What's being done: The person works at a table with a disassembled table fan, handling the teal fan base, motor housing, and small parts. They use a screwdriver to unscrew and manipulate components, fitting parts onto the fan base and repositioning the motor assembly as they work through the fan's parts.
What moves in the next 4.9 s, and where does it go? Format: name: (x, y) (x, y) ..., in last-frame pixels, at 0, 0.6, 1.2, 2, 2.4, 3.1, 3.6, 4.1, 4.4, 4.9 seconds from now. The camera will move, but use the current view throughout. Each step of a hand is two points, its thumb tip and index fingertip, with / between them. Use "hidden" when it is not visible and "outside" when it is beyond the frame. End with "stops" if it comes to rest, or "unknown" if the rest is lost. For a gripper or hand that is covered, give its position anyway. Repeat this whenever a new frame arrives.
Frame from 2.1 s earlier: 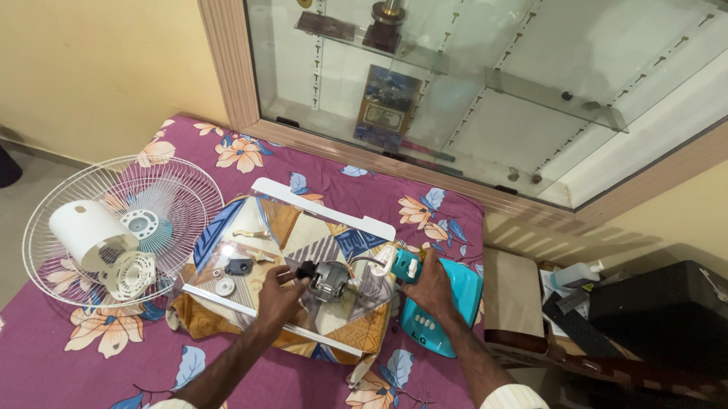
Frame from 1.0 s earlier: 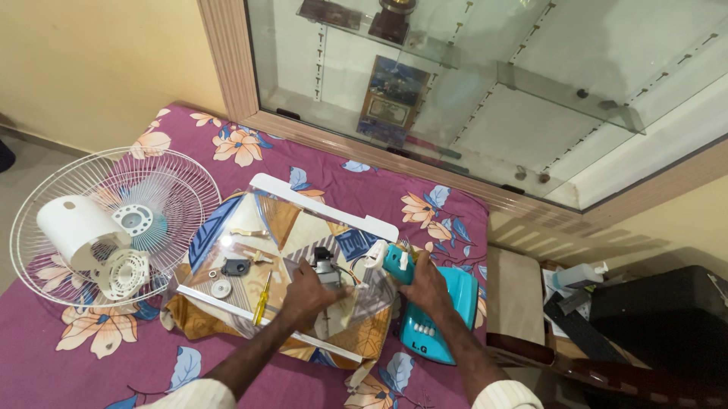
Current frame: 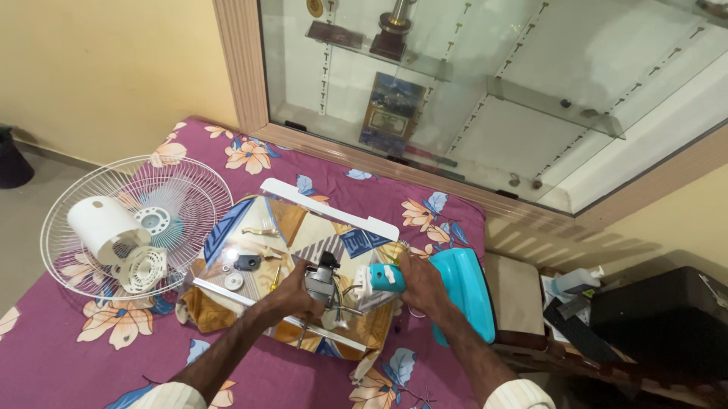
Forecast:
teal fan base: (455, 291) (455, 293) (457, 307) (463, 317) (462, 320) (460, 321) (452, 309) (441, 309) (443, 315) (452, 313)
grey metal fan motor: (321, 284) (324, 296) (314, 283) (311, 295) (320, 298) (311, 274) (310, 272) (324, 272) stops
left hand: (321, 308)/(314, 259) (321, 323)/(322, 266) (314, 315)/(309, 260) (303, 331)/(309, 274) (319, 337)/(324, 277) (330, 300)/(297, 265) (334, 294)/(294, 264) (342, 302)/(308, 254) (345, 307)/(316, 254) (339, 304)/(310, 254)
right hand: (407, 284)/(400, 259) (395, 286)/(401, 260) (402, 291)/(416, 263) (396, 290)/(422, 259) (394, 309)/(402, 259) (407, 305)/(417, 278) (399, 293)/(412, 272) (395, 302)/(414, 271) (400, 307)/(416, 272) (406, 302)/(414, 272)

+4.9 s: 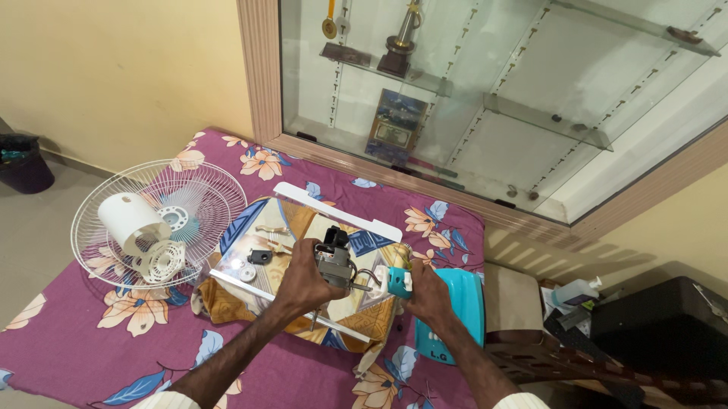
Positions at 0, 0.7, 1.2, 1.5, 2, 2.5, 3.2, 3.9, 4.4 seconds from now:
teal fan base: (449, 307) (453, 304) (447, 305) (447, 304) (448, 304) (448, 298) (446, 290) (443, 292) (442, 297)
grey metal fan motor: (333, 264) (326, 259) (323, 256) (323, 256) (322, 257) (325, 261) (317, 259) (316, 264) (323, 254)
left hand: (345, 290)/(319, 245) (340, 284)/(305, 250) (340, 281)/(304, 249) (340, 281)/(304, 249) (337, 284)/(303, 246) (337, 290)/(311, 243) (331, 284)/(309, 255) (329, 289)/(312, 257) (337, 266)/(316, 251)
right hand: (405, 296)/(413, 268) (408, 285)/(409, 259) (397, 288)/(408, 257) (399, 291)/(409, 259) (398, 288)/(409, 262) (394, 281)/(399, 262) (393, 276)/(391, 260) (391, 283)/(388, 263) (387, 286)/(394, 262)

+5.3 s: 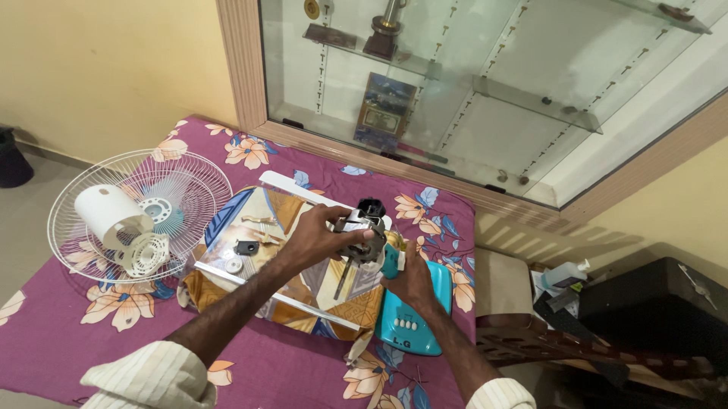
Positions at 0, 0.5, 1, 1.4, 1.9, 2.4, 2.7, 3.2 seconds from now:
teal fan base: (414, 301) (416, 304) (416, 308) (415, 309) (427, 302) (436, 299) (445, 297) (450, 294)
grey metal fan motor: (362, 236) (368, 241) (365, 244) (363, 244) (351, 240) (348, 241) (343, 245) (334, 251)
left hand: (368, 235)/(357, 217) (374, 240)/(362, 223) (371, 242)/(357, 225) (368, 242)/(354, 226) (354, 232)/(339, 224) (345, 235)/(337, 227) (334, 240)/(332, 228) (321, 244)/(325, 229)

